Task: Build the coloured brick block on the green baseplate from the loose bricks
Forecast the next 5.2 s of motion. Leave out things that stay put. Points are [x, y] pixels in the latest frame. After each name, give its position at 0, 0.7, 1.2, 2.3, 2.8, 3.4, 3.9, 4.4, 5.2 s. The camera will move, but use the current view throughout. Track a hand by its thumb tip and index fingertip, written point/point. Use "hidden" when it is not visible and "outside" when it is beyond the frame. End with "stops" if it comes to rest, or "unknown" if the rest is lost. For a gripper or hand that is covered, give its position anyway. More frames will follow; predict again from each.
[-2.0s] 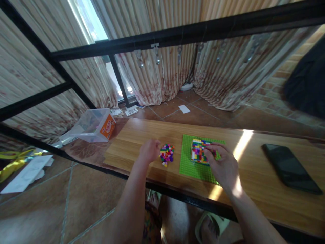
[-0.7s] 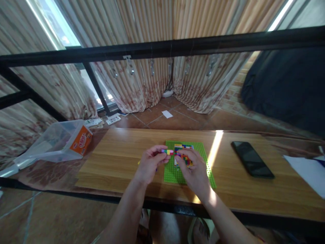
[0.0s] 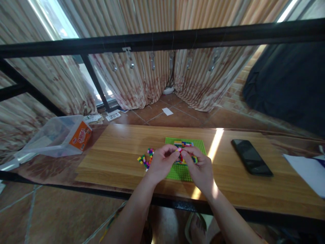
short strip of joined coloured bricks: [177, 150] [177, 153] [177, 153] [176, 159] [176, 159] [176, 159] [174, 154] [174, 155] [175, 159]
left hand: [182, 152]/[181, 154] [181, 155]/[180, 157] [182, 155]/[181, 158] [181, 163]/[183, 157] [180, 163]/[182, 157] [179, 164]/[181, 157] [177, 156]/[178, 147] [177, 158]/[178, 149] [175, 164]/[179, 157]

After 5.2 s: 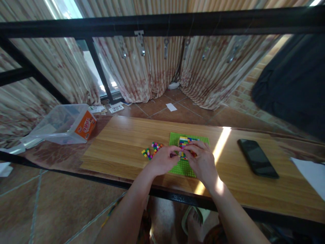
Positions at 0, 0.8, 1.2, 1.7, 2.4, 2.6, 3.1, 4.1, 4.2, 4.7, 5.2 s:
short strip of joined coloured bricks: [179, 154] [179, 153] [180, 152] [175, 147] [170, 148] [169, 150] hidden hidden hidden hidden hidden
small yellow brick: hidden hidden hidden [178, 146] [187, 144] [185, 145] [180, 150] hidden hidden [183, 150] hidden
left hand: [179, 159]/[183, 152] [180, 158]/[184, 151] [178, 157]/[182, 150] [177, 150]/[180, 140] [173, 152]/[175, 146] [170, 154]/[175, 146] [174, 161]/[181, 150] unknown

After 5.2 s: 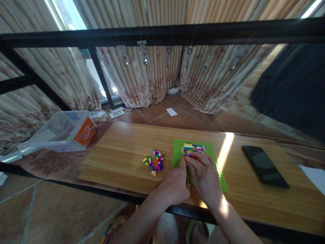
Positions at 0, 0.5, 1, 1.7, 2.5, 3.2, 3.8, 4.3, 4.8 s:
short strip of joined coloured bricks: hidden hidden [186, 159] [193, 165] hidden hidden hidden hidden hidden
small green brick: hidden hidden [188, 160] [195, 165] [188, 160] [189, 161] [191, 162] hidden hidden
left hand: [187, 185]/[186, 160] [184, 182]/[184, 158] [189, 164]/[183, 145] [194, 169]/[191, 152] [181, 172]/[185, 160] [181, 170]/[187, 160] [181, 170]/[187, 159] [181, 173]/[192, 161] [181, 174]/[191, 160]
right hand: [190, 162]/[185, 158] [189, 162]/[184, 159] [193, 163]/[190, 158] [199, 162]/[194, 162] [190, 160]/[185, 160] [191, 159]/[189, 156] [193, 161]/[192, 164] stops

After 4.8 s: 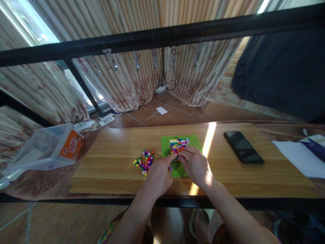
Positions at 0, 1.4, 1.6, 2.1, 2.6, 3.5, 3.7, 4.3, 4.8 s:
left hand: [169, 170]/[177, 155] [166, 156]/[166, 145] [169, 156]/[168, 146] [175, 153]/[169, 145] [178, 154]/[172, 146] [169, 149]/[166, 146] [150, 151]/[150, 145] [141, 157]/[148, 146] [148, 161]/[156, 159]
right hand: [179, 156]/[177, 158] [185, 153]/[181, 153] [181, 154]/[177, 155] [183, 154]/[181, 152] [184, 152]/[183, 154] [186, 149]/[188, 144] [183, 151]/[185, 144] [154, 170]/[155, 165] [152, 169]/[152, 168]

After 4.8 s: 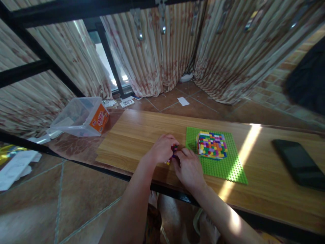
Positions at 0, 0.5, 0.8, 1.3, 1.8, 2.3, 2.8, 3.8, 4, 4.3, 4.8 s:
small dark brick: hidden [175, 155] [189, 152] [219, 147] [216, 148] [215, 149] [215, 148] hidden hidden hidden hidden
small magenta brick: hidden hidden hidden hidden hidden hidden hidden hidden [174, 152] [176, 150] [210, 152]
left hand: [171, 149]/[179, 149] [164, 149]/[173, 151] [167, 148]/[176, 149] [170, 147]/[177, 149] [174, 146]/[178, 148] [173, 146]/[178, 148] [172, 146]/[176, 148] [168, 148]/[176, 146] [168, 148]/[176, 146] [169, 147]/[175, 146] [171, 145]/[176, 145]
right hand: [175, 157]/[174, 157] [178, 156]/[175, 157] [192, 154]/[188, 152] [223, 149]/[219, 148] [219, 149]/[217, 148] [216, 147]/[218, 146] [216, 148]/[219, 147] [177, 154]/[173, 151] [176, 153]/[174, 153] [178, 151]/[175, 153] [210, 153]/[209, 152]

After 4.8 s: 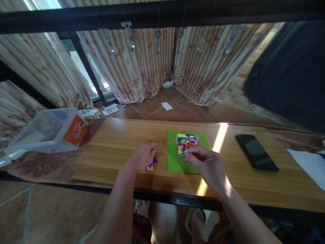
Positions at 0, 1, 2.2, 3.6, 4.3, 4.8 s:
small magenta brick: [186, 153] [194, 148] [194, 146] hidden hidden hidden
small toy brick: hidden hidden hidden [162, 154] [201, 147] [195, 148]
right hand: [186, 154]/[185, 153] [196, 150]/[192, 150] [196, 143]/[200, 138] [163, 154]/[160, 156] [205, 149]/[202, 148] [195, 150]/[195, 148]

